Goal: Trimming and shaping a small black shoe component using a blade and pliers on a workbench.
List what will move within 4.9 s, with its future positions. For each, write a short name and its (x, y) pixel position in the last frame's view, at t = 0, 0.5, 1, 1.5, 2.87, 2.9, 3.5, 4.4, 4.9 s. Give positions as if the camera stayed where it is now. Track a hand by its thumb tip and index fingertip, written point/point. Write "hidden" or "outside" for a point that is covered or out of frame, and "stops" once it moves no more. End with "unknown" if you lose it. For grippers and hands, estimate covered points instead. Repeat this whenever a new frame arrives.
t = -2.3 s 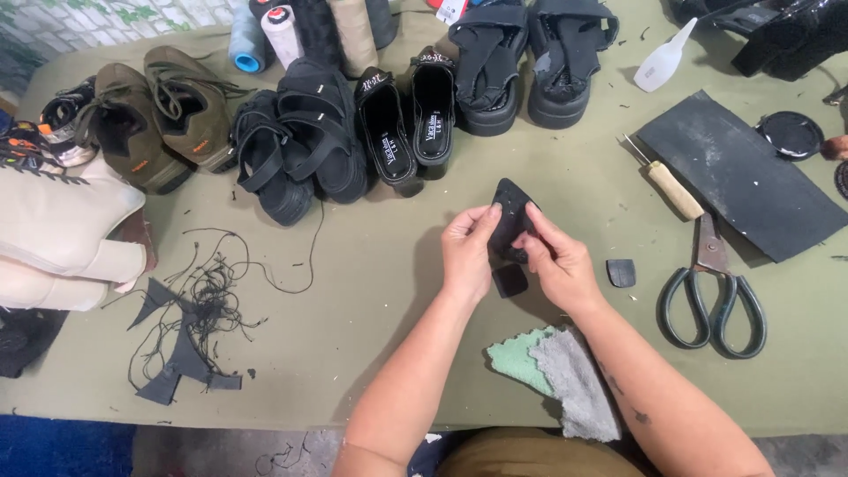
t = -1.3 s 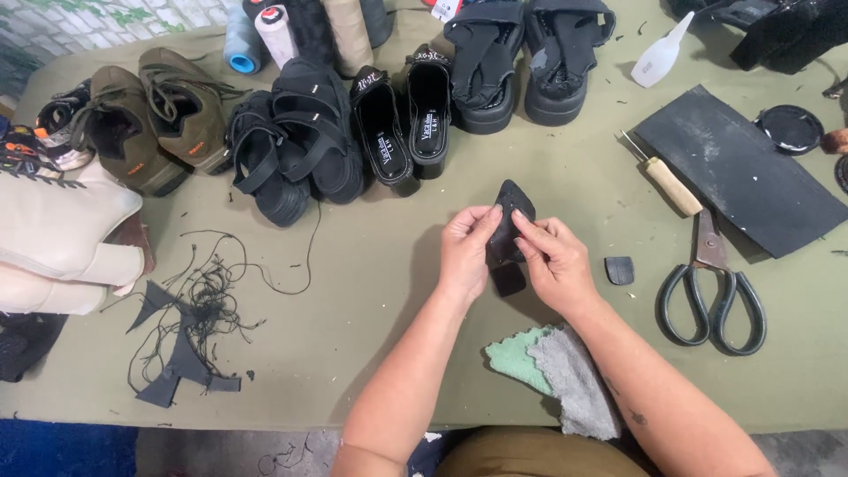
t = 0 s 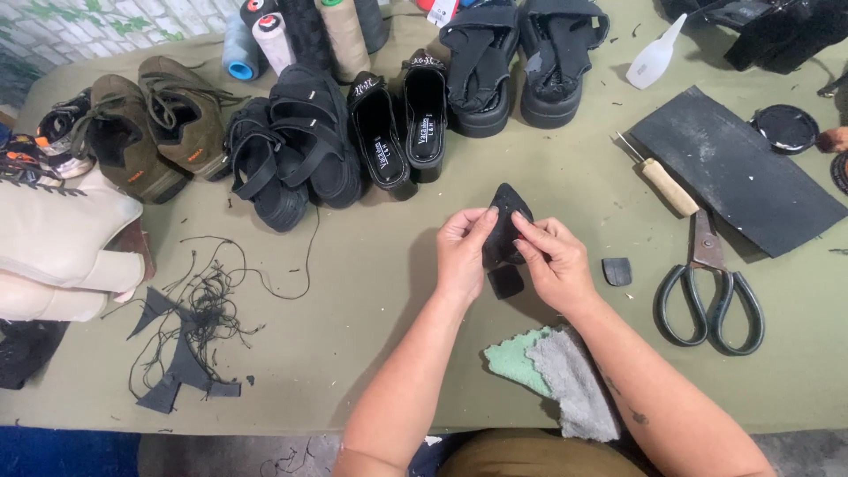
right hand: (522, 241)/(517, 218) (521, 241)/(523, 209) (520, 243)/(522, 210) (523, 243)/(520, 215) (523, 244)/(522, 212) (523, 243)/(522, 212) (542, 231)/(538, 205) (529, 241)/(522, 216) (533, 238)/(525, 214)

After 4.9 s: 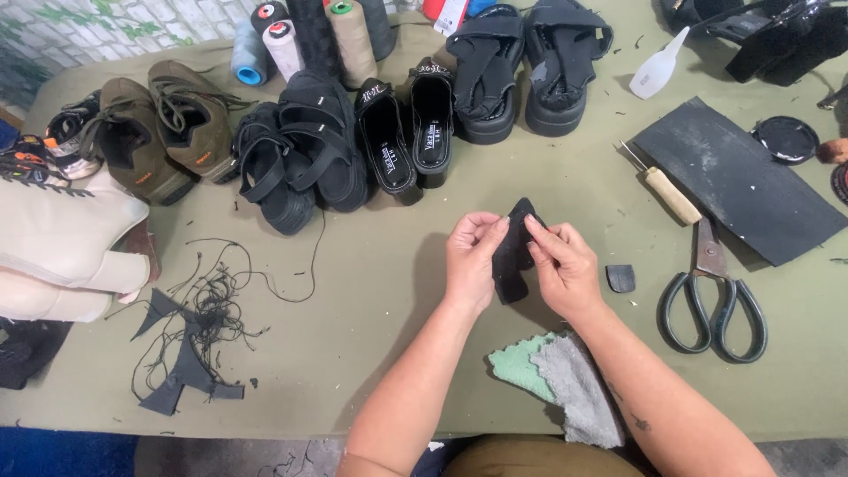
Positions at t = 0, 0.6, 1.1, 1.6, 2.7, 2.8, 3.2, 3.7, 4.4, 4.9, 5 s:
black triangular sole piece: (515, 240) (518, 236) (512, 236) (520, 232) (516, 209) (515, 209) (517, 226) (525, 233) (525, 240) stops
red-handled thread snips: hidden hidden (548, 253) (562, 255) (567, 240) (570, 239) (563, 240) (561, 235) (565, 239) (566, 243) (562, 248)
left hand: (503, 219)/(496, 220) (495, 217)/(489, 214) (493, 218)/(489, 203) (442, 204)/(451, 194) (501, 223)/(511, 214) (500, 225)/(508, 213) (509, 226)/(502, 234) (506, 228)/(511, 227) (505, 224)/(511, 219) (509, 243)/(510, 238) (504, 243)/(507, 235)
right hand: (536, 244)/(529, 220) (549, 238)/(548, 213) (519, 249)/(523, 236) (543, 240)/(543, 243) (534, 235)/(542, 221) (547, 231)/(546, 226) (533, 235)/(541, 215) (532, 237)/(542, 210) (545, 232)/(542, 233) (537, 241)/(545, 241) (527, 254)/(537, 243)

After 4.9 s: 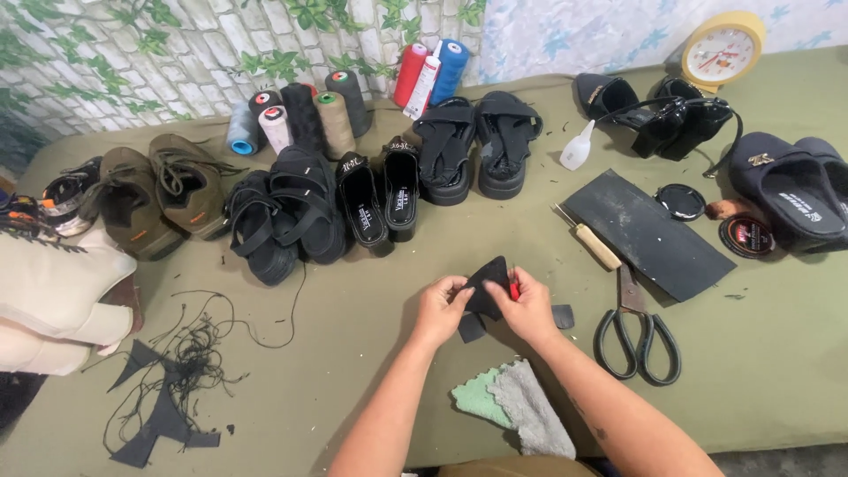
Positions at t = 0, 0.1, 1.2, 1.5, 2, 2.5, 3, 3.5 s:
black triangular sole piece: (488, 286) (485, 286) (495, 280) (487, 288) (457, 283) (492, 310) (486, 313) (482, 311)
red-handled thread snips: (514, 288) (510, 291) (530, 290) (518, 302) (532, 294) (535, 284) (529, 286) (529, 288)
left hand: (468, 288)/(470, 285) (465, 289)/(467, 282) (413, 265)/(427, 273) (488, 289)/(481, 274) (433, 274)/(441, 271) (472, 291)/(480, 271) (481, 297)/(482, 282) (471, 291)/(472, 278)
right hand: (491, 286)/(497, 286) (482, 297)/(490, 287) (515, 280)/(517, 298) (503, 292)/(508, 309) (517, 282)/(512, 282) (513, 279)/(513, 273) (504, 289)/(506, 282) (499, 296)/(503, 279)

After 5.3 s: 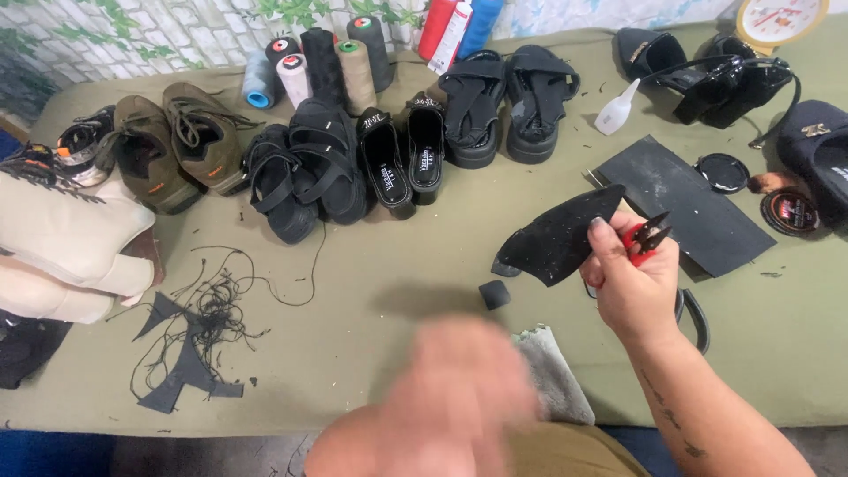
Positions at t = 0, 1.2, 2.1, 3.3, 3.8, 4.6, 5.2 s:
black triangular sole piece: (559, 236) (589, 226) (562, 262) (556, 266) (553, 262) (558, 262) (570, 215)
red-handled thread snips: (641, 241) (664, 238) (567, 279) (583, 276) (570, 283) (573, 278) (615, 250)
left hand: (511, 372)/(509, 347) (530, 258)/(523, 236) (531, 252)/(532, 263) (534, 268)/(534, 288) (528, 263)/(532, 281) (528, 264)/(535, 275) (517, 263)/(514, 246)
right hand: (600, 226)/(599, 230) (632, 213)/(624, 226) (577, 290)/(574, 247) (571, 299)/(550, 268) (576, 302)/(571, 248) (582, 286)/(568, 251) (576, 260)/(627, 182)

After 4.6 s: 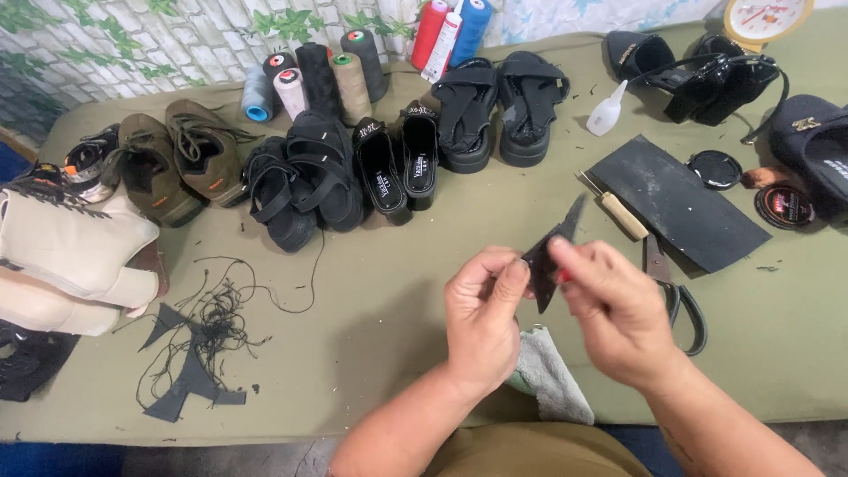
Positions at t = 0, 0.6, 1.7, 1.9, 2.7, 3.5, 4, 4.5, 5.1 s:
black triangular sole piece: (547, 260) (559, 214) (485, 247) (489, 245) (494, 250) (509, 248) (512, 248) (515, 248) (525, 248)
red-handled thread snips: (563, 274) (604, 246) (577, 259) (578, 270) (590, 249) (555, 281) (560, 286) (568, 277) (583, 263)
left hand: (518, 262)/(526, 273) (509, 262)/(506, 246) (517, 256)/(533, 255) (516, 253)/(534, 253) (517, 260)/(523, 245) (497, 246)/(523, 276) (500, 242)/(526, 265) (503, 244)/(529, 261) (498, 257)/(514, 277)
right hand: (573, 283)/(557, 249) (567, 257)/(612, 180) (570, 284)/(553, 255) (583, 280)/(569, 242) (578, 276)/(563, 242) (560, 294)/(550, 248) (563, 296)/(551, 253) (564, 296)/(547, 259) (595, 272)/(584, 241)

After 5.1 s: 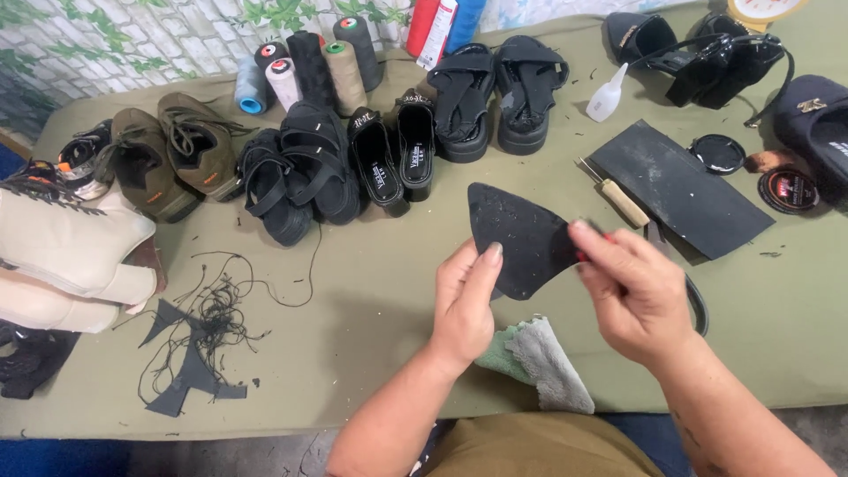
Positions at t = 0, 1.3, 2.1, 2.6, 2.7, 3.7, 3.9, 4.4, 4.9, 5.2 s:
black triangular sole piece: (521, 240) (532, 247) (521, 247) (508, 252) (479, 246) (543, 273) (542, 268) (521, 280) (526, 268) (539, 266)
red-handled thread snips: (580, 254) (580, 266) (561, 264) (577, 263) (598, 239) hidden hidden hidden (578, 276) hidden
left hand: (493, 250)/(510, 269) (515, 253)/(529, 254) (491, 244)/(514, 236) (487, 236)/(501, 234) (464, 235)/(476, 234) (481, 255)/(490, 247) (515, 276)/(504, 250) (499, 265)/(502, 287) (507, 269)/(513, 275) (524, 267)/(526, 271)
right hand: (592, 263)/(580, 232) (561, 290)/(541, 259) (566, 285)/(571, 227) (572, 274)/(581, 217) (583, 241)/(592, 198) (555, 240)/(552, 253) (549, 240)/(554, 255) (546, 244)/(546, 265) (573, 225)/(568, 215) (531, 251)/(534, 237)

